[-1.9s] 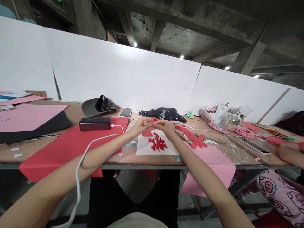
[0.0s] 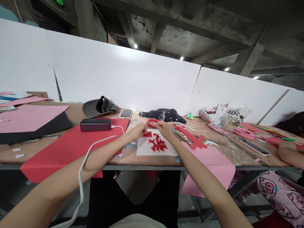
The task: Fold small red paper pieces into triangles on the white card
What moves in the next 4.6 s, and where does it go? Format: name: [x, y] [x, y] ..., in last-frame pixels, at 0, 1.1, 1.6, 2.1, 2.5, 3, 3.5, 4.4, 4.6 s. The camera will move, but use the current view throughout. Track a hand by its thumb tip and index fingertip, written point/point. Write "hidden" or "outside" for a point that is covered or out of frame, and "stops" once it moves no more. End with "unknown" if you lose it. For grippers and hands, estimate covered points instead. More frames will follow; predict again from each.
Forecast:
left hand: [148, 134]/[146, 137] [153, 128]/[153, 127] [152, 129]/[152, 127] [152, 128]/[151, 127] [152, 129]/[151, 129] [152, 126]/[150, 127] [153, 130]/[153, 130] [151, 126]/[153, 125] [152, 129]/[152, 126]
right hand: [156, 124]/[155, 128] [153, 127]/[153, 127] [152, 128]/[152, 128] [152, 129]/[152, 129] [152, 129]/[152, 129] [152, 128]/[153, 128] [153, 128]/[153, 124] [155, 126]/[151, 126] [156, 125]/[151, 125]

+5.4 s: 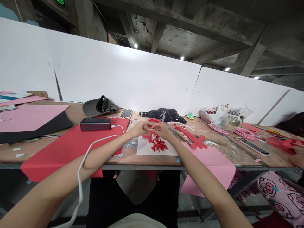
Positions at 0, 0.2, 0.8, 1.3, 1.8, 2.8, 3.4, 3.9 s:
left hand: [151, 135]/[154, 127] [151, 135]/[154, 125] [152, 133]/[154, 126] [152, 126]/[153, 125] [152, 127]/[153, 126] [152, 124]/[152, 125] [152, 126]/[153, 127] [152, 127]/[152, 128]
right hand: [151, 130]/[151, 132] [151, 131]/[151, 132] [153, 127]/[152, 126] [152, 128]/[151, 126] [154, 126]/[153, 125] [155, 125]/[153, 125] [153, 127]/[152, 127] [154, 127]/[151, 123]

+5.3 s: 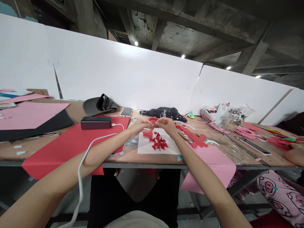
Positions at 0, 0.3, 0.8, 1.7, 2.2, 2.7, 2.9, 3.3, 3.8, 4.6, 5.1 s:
right hand: [156, 124]/[157, 123] [156, 123]/[156, 123] [156, 124]/[157, 124] [156, 123]/[155, 122] [157, 122]/[155, 123] [155, 125]/[154, 124] [155, 124]/[154, 121] [155, 125]/[154, 125] [155, 125]/[154, 125] [154, 126]/[154, 127] [155, 130]/[155, 125]

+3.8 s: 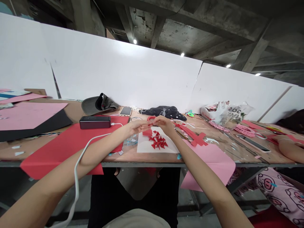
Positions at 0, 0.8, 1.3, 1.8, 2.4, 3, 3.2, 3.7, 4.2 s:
left hand: [150, 123]/[151, 122] [149, 126]/[151, 122] [152, 129]/[153, 127] [152, 126]/[153, 124] stops

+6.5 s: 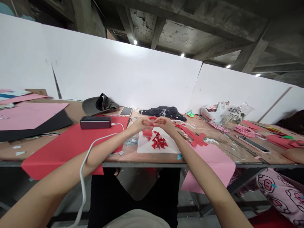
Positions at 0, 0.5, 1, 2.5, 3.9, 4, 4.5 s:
left hand: [154, 128]/[154, 125] [152, 122]/[153, 123] [152, 125]/[153, 123] [152, 130]/[155, 114] [151, 127]/[154, 125] stops
right hand: [154, 125]/[155, 123] [155, 124]/[154, 125] [154, 125]/[152, 126] [152, 128]/[152, 130] [156, 126]/[156, 129] [156, 123]/[155, 126] [154, 123]/[153, 123]

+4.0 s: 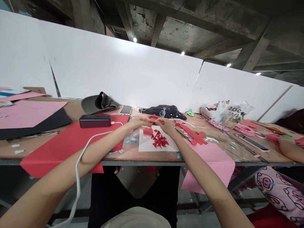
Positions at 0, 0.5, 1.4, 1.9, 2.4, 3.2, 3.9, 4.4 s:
small red paper piece: [154, 123] [153, 122] [152, 124] [155, 132] hidden hidden hidden hidden
small red paper piece: hidden hidden hidden hidden hidden hidden [149, 129] [153, 118]
left hand: [152, 125]/[154, 122] [151, 127]/[153, 123] [151, 124]/[152, 123] [151, 139]/[151, 138] [157, 136]/[156, 137] [154, 125]/[154, 126] [150, 130]/[152, 130] [153, 119]/[154, 121]
right hand: [156, 122]/[155, 124] [154, 122]/[153, 122] [154, 123]/[152, 120] [156, 130]/[156, 131] [156, 123]/[156, 125] [154, 124]/[154, 123] [156, 128]/[156, 129] [156, 121]/[156, 121]

